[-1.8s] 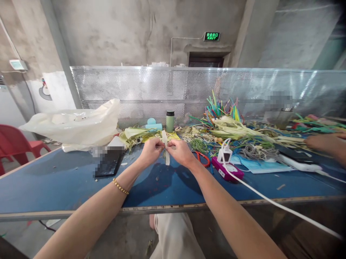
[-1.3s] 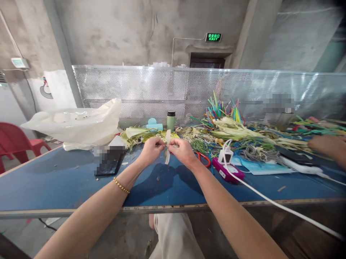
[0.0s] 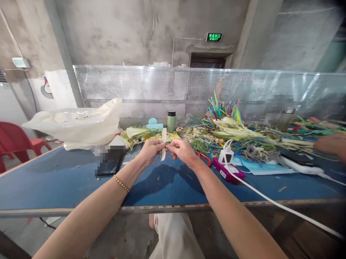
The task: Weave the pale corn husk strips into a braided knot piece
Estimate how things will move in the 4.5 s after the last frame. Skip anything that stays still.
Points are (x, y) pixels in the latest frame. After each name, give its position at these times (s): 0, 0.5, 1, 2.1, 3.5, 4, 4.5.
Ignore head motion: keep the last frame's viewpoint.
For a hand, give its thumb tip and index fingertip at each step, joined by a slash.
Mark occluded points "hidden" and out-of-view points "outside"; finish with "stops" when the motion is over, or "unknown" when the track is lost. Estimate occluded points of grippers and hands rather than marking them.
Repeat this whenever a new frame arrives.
right hand: (168, 147)/(170, 150) (168, 146)/(170, 152) (175, 139)/(172, 143) (167, 143)/(169, 144) (170, 141)/(171, 145) (172, 139)/(169, 142) (169, 143)/(171, 144)

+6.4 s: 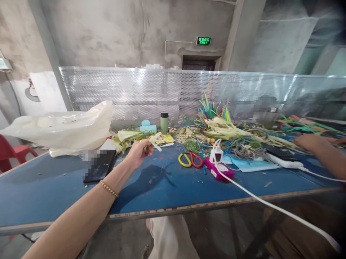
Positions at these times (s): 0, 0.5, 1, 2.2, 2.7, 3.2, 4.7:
pale woven corn husk knot piece: (151, 142) (153, 143) (156, 141) (157, 144) (156, 142) (158, 142) (156, 148)
left hand: (152, 144)/(152, 145) (152, 145)/(152, 146) (159, 145)/(159, 144) (159, 149)/(158, 150) (160, 145)/(158, 146) (161, 148)/(161, 150) (161, 150)/(158, 151)

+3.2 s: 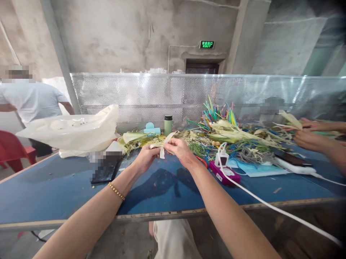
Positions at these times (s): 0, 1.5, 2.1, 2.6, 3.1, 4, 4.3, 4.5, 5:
pale woven corn husk knot piece: (162, 145) (160, 151) (160, 152) (161, 151) stops
right hand: (163, 145)/(165, 148) (163, 151)/(162, 153) (162, 152)/(163, 150) (164, 150)/(164, 154) (163, 149)/(166, 153) (161, 154)/(163, 154) (162, 149)/(165, 152) stops

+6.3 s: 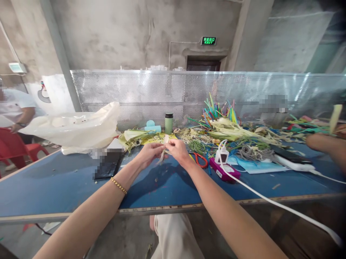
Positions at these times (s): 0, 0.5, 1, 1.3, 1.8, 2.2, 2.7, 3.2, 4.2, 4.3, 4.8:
left hand: (167, 148)/(166, 149) (163, 146)/(165, 143) (159, 139)/(160, 147) (164, 141)/(163, 149) (168, 147)/(165, 151) (168, 146)/(165, 152) (165, 147)/(163, 150) (163, 147)/(164, 149) (169, 154)/(169, 154) (168, 154)/(168, 151) (168, 148)/(165, 147)
right hand: (165, 144)/(169, 149) (168, 140)/(168, 144) (165, 142)/(166, 146) (166, 141)/(167, 145) (165, 141)/(167, 146) (164, 141)/(165, 144) (162, 147)/(163, 144) (163, 146)/(166, 144) (169, 138)/(171, 143) stops

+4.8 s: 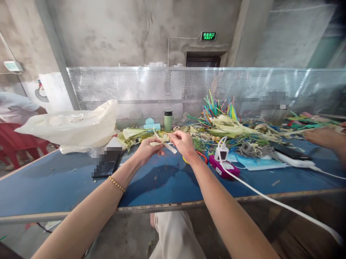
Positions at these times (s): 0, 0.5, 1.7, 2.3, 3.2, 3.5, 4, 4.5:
pale woven corn husk knot piece: (163, 144) (162, 142) (161, 141) (160, 140) (162, 154) (163, 152) (161, 147) (158, 145)
left hand: (167, 146)/(164, 145) (166, 144)/(164, 145) (165, 142)/(162, 144) (164, 141)/(161, 145) (162, 155)/(162, 158) (165, 151)/(164, 157) (162, 146)/(154, 151) (162, 143)/(157, 149)
right hand: (168, 134)/(169, 139) (168, 139)/(167, 142) (163, 143)/(165, 144) (163, 141)/(166, 143) (162, 143)/(165, 149) (163, 144)/(164, 143) (163, 142)/(163, 144) (162, 143)/(158, 144)

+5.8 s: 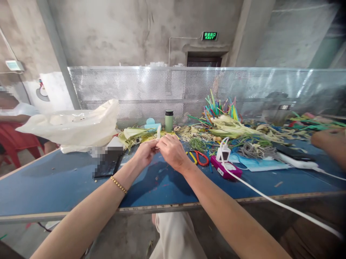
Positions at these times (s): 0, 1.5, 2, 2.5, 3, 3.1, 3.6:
left hand: (162, 142)/(161, 142) (163, 141)/(161, 142) (160, 141)/(159, 142) (159, 144)/(160, 143) (164, 147)/(163, 149) stops
right hand: (158, 145)/(159, 149) (166, 140)/(167, 144) (166, 138)/(163, 141) (162, 144)/(160, 144) (162, 144)/(165, 148) (162, 144)/(166, 147) (162, 145)/(165, 144)

